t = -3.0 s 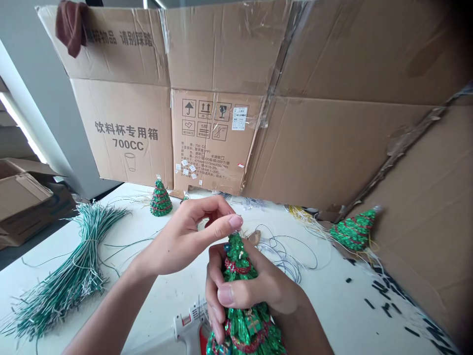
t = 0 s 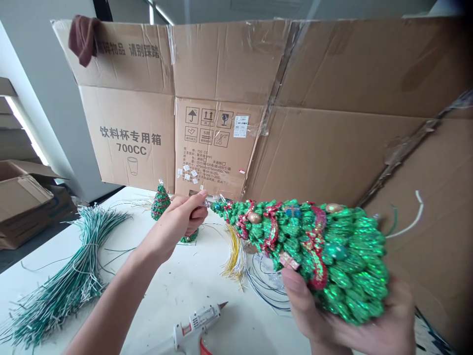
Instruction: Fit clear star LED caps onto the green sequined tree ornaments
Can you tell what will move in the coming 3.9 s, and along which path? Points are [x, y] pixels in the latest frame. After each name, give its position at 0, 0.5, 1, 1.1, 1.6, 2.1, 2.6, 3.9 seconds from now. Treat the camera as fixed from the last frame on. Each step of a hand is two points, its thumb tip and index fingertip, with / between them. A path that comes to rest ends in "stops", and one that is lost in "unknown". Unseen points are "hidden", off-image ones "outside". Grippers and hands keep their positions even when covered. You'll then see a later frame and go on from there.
large green sequined tree ornament: hidden [323, 255] [307, 233] [301, 229] [274, 233] [303, 226] [322, 228] [294, 229]
clear star LED cap with wires: [206, 202] [209, 210] [210, 211] [211, 212] [221, 210] [231, 207] [233, 209] [249, 222]
left hand: [214, 190]/[188, 214] [215, 192]/[202, 213] [216, 186]/[196, 219] [213, 188]/[197, 223] [224, 215]/[212, 240] [218, 194]/[199, 230] [233, 214]/[235, 202] [240, 227]/[253, 233]

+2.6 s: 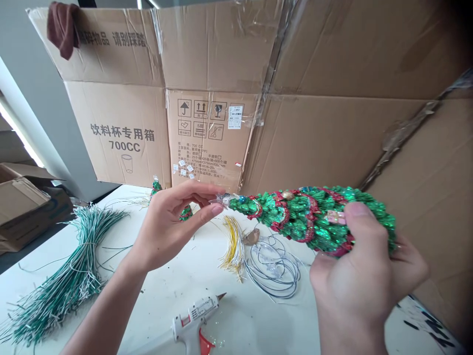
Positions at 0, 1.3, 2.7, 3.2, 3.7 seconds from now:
large green sequined tree ornament: [314, 216] [289, 219] hidden [333, 214] [303, 209]
clear star LED cap with wires: [223, 201] [240, 214] [239, 225] [242, 227] [238, 219]
left hand: [222, 206]/[225, 194] [232, 220]/[244, 225] [246, 223]/[235, 233] [246, 227]/[241, 238] [240, 220]/[237, 231]
right hand: [344, 206]/[348, 220] [302, 195]/[303, 201] unknown

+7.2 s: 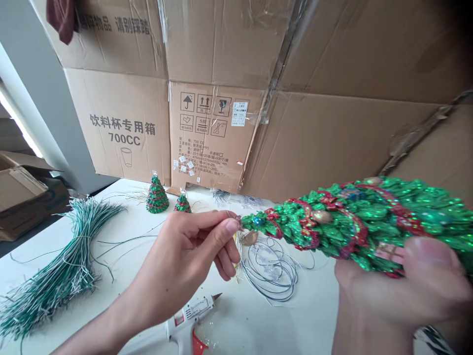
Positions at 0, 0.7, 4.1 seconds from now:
large green sequined tree ornament: [355, 223] [314, 211] hidden
clear star LED cap with wires: [239, 223] [236, 215] [250, 241]
left hand: [240, 217]/[240, 260] [233, 222]/[245, 217] [247, 257]/[250, 265]
right hand: [398, 227]/[416, 255] [345, 198]/[341, 203] unknown

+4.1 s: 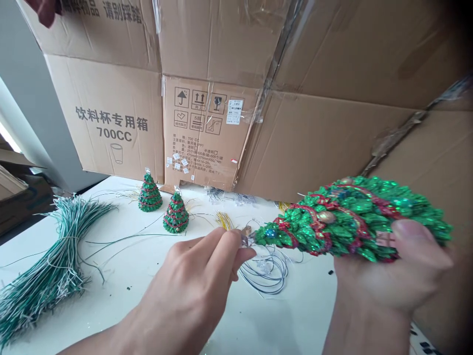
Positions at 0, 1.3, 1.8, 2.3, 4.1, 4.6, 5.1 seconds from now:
large green sequined tree ornament: hidden [362, 219] [363, 222] [364, 226] [342, 214] hidden hidden
clear star LED cap with wires: [247, 238] [250, 228] [244, 239] [242, 232] [257, 230] [257, 243] [243, 230]
left hand: [244, 253]/[247, 261] [254, 216]/[251, 262] [254, 236]/[248, 268] [244, 234]/[231, 271] [266, 232]/[249, 268] [272, 260]/[249, 278] [247, 234]/[243, 267]

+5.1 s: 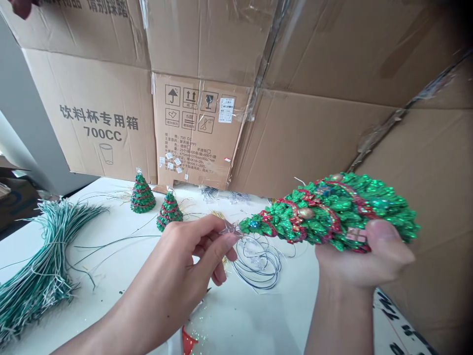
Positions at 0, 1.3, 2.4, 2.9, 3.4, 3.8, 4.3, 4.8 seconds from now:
large green sequined tree ornament: hidden [309, 222] [274, 214] [292, 213] [298, 211] [279, 217] [277, 214] [281, 208]
clear star LED cap with wires: [233, 229] [239, 229] [209, 199] [211, 204] [216, 205] [217, 220] [216, 215] [213, 212]
left hand: [236, 233]/[233, 265] [228, 238]/[242, 229] [205, 197]/[203, 218] [207, 194]/[192, 236] [215, 200]/[203, 236] [221, 226]/[212, 232] [213, 204]/[201, 235] [213, 197]/[194, 232]

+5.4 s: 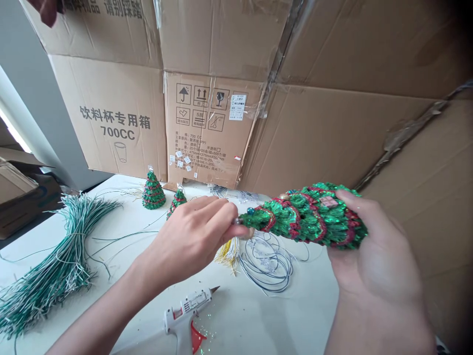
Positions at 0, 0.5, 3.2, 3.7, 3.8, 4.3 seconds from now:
large green sequined tree ornament: [307, 215] [299, 212] hidden hidden [332, 213] [329, 210]
clear star LED cap with wires: [237, 221] [198, 235] [238, 222] [207, 200] [171, 180] [120, 152]
left hand: [245, 224]/[225, 236] [174, 155]/[188, 198] [239, 209]/[211, 237] [203, 182]/[179, 223] [183, 166]/[162, 207] [128, 139]/[118, 167]
right hand: [332, 191]/[325, 193] [328, 197]/[330, 202] unknown

